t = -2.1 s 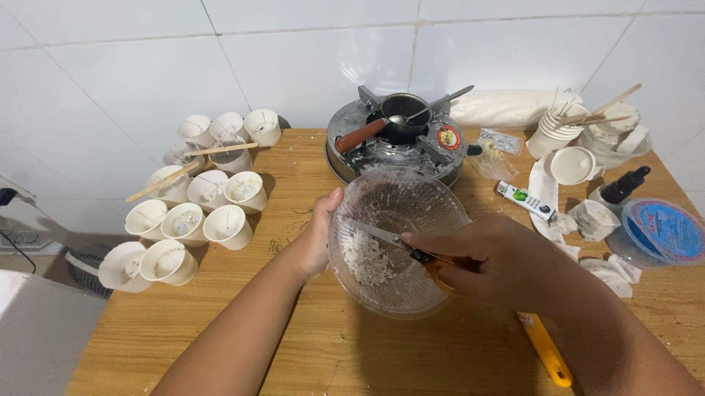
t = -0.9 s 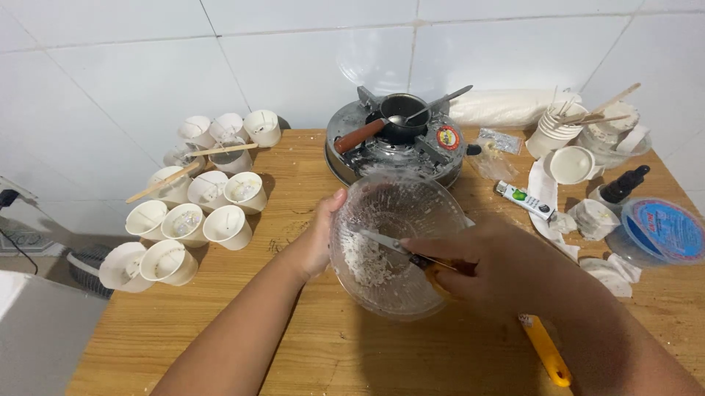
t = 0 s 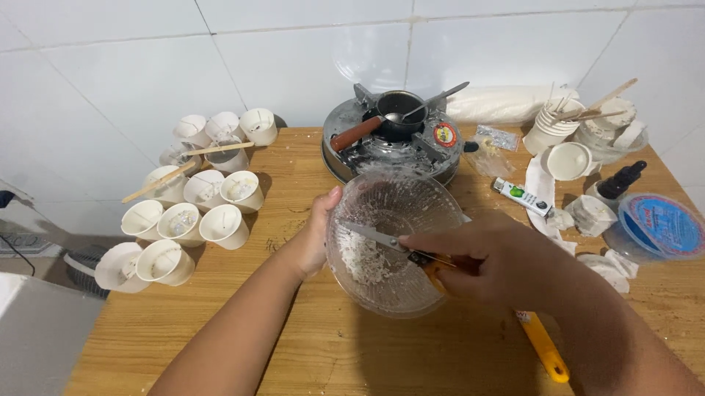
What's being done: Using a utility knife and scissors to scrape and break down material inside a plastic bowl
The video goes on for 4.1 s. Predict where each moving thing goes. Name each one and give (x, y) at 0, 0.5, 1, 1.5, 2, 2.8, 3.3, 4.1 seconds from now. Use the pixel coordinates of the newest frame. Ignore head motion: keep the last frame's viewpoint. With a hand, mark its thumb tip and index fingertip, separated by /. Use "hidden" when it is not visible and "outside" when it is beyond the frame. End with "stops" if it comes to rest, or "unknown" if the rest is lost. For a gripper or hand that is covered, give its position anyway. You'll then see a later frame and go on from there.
right hand: (447, 270)/(402, 246) (446, 272)/(403, 250) (431, 274)/(397, 248) (455, 270)/(414, 254) (440, 283)/(405, 269) (444, 279)/(411, 247) (446, 282)/(409, 257) (438, 282)/(405, 247)

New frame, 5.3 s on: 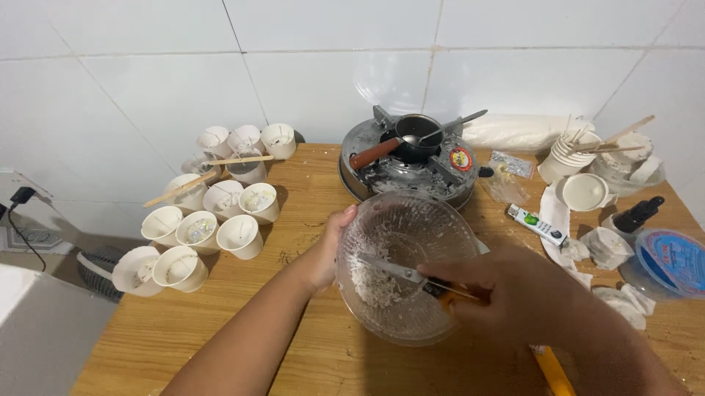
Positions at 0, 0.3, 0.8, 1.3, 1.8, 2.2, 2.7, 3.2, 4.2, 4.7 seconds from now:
clear plastic bowl: (409, 268) (407, 265) (408, 268) (409, 267) (409, 267) (409, 268) (411, 270) (396, 222) (382, 204) (385, 205)
scissors with orange and black handles: (433, 285) (442, 281) (437, 287) (430, 284) (432, 286) (440, 286) (439, 286) (469, 268) (472, 273) (459, 280)
left hand: (349, 202)/(394, 215) (348, 202)/(397, 216) (351, 202)/(398, 222) (351, 202)/(394, 220) (349, 201)/(396, 219) (352, 201)/(398, 223) (360, 206)/(396, 231) (326, 198)/(370, 172) (340, 231)/(336, 174) (343, 234)/(336, 177)
right hand: (454, 302)/(420, 272) (465, 302)/(430, 267) (458, 303)/(425, 276) (451, 304)/(423, 272) (455, 305)/(420, 275) (468, 306)/(423, 275) (465, 306)/(426, 275) (501, 296)/(459, 249) (499, 295)/(477, 285) (488, 313)/(446, 275)

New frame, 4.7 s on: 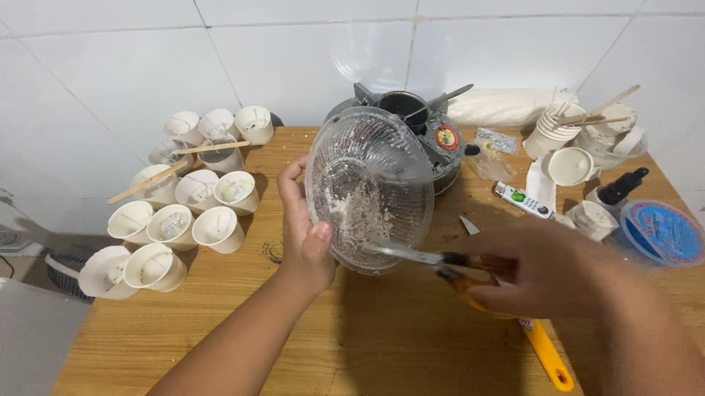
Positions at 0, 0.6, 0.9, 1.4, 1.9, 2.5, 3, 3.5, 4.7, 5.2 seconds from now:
scissors with orange and black handles: (448, 263) (463, 249) (452, 262) (454, 250) (437, 258) (449, 261) (465, 250) (459, 256) (455, 254) (447, 260)
right hand: (478, 294)/(435, 258) (488, 267)/(483, 266) (480, 278)/(479, 286) (481, 272)/(445, 249) (461, 275)/(428, 250) (471, 276)/(468, 277) (492, 272)/(469, 254) (485, 284)/(449, 248) (480, 283)/(443, 244) (470, 277)/(478, 280)

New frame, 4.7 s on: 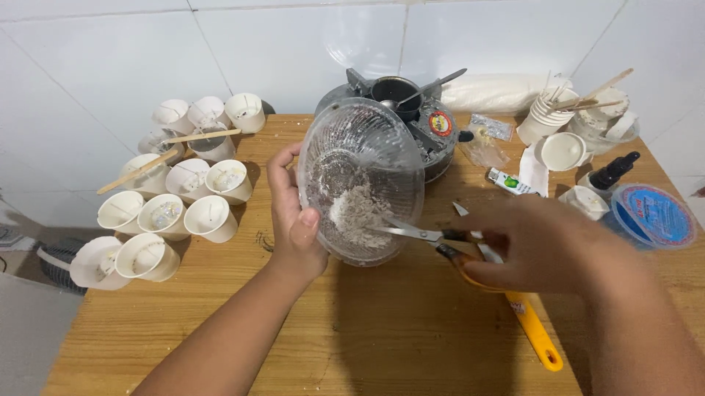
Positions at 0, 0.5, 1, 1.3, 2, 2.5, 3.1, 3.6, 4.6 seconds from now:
scissors with orange and black handles: (447, 240) (439, 245) (452, 241) (439, 254) (449, 250) (459, 251) (439, 245) (447, 242) (453, 235)
right hand: (471, 267)/(436, 230) (462, 262)/(469, 265) (483, 258)/(464, 255) (464, 268)/(447, 266) (474, 268)/(438, 257) (488, 267)/(444, 248) (463, 261)/(443, 257) (482, 265)/(436, 234) (480, 255)/(443, 226)

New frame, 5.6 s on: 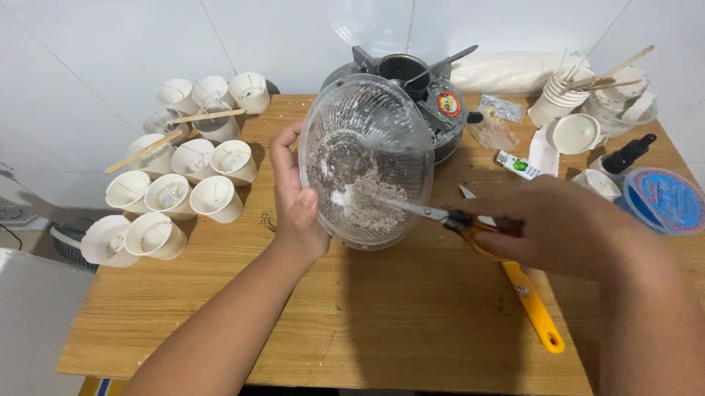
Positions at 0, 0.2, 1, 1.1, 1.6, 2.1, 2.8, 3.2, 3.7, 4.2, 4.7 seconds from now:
clear plastic bowl: (366, 162) (368, 162) (365, 162) (361, 160) (368, 161) (369, 159) (362, 150) (356, 149) stops
scissors with orange and black handles: (455, 220) (447, 218) (453, 219) (461, 214) (443, 220) (446, 222) (456, 221) (456, 229) (450, 223) (457, 224) (457, 205)
right hand: (480, 235)/(445, 215) (467, 239)/(468, 220) (474, 234)/(479, 228) (484, 235)/(474, 214) (462, 246)/(435, 203) (470, 237)/(446, 212) (477, 236)/(465, 209) (477, 246)/(456, 222) (474, 249)/(454, 212) (482, 244)/(461, 212) (479, 233)/(477, 206)

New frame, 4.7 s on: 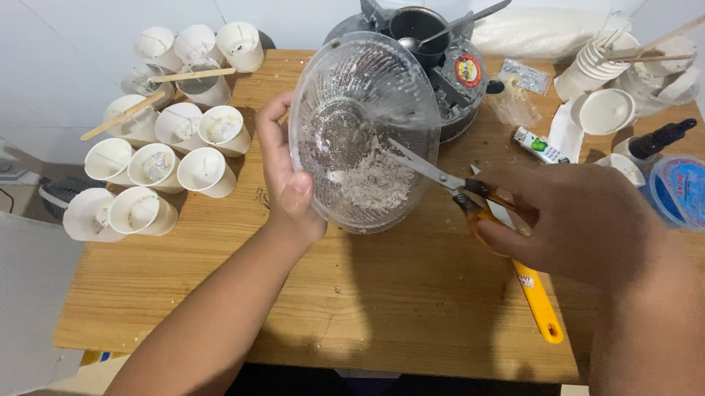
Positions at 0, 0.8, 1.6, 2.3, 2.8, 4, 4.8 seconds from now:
scissors with orange and black handles: (468, 190) (458, 214) (452, 230) (468, 220) (466, 227) (462, 227) (473, 217)
right hand: (489, 222)/(489, 193) (480, 248)/(453, 200) (477, 261)/(453, 223) (493, 242)/(487, 232) (495, 256)/(466, 216) (484, 247)/(482, 236) (497, 237)/(465, 195)

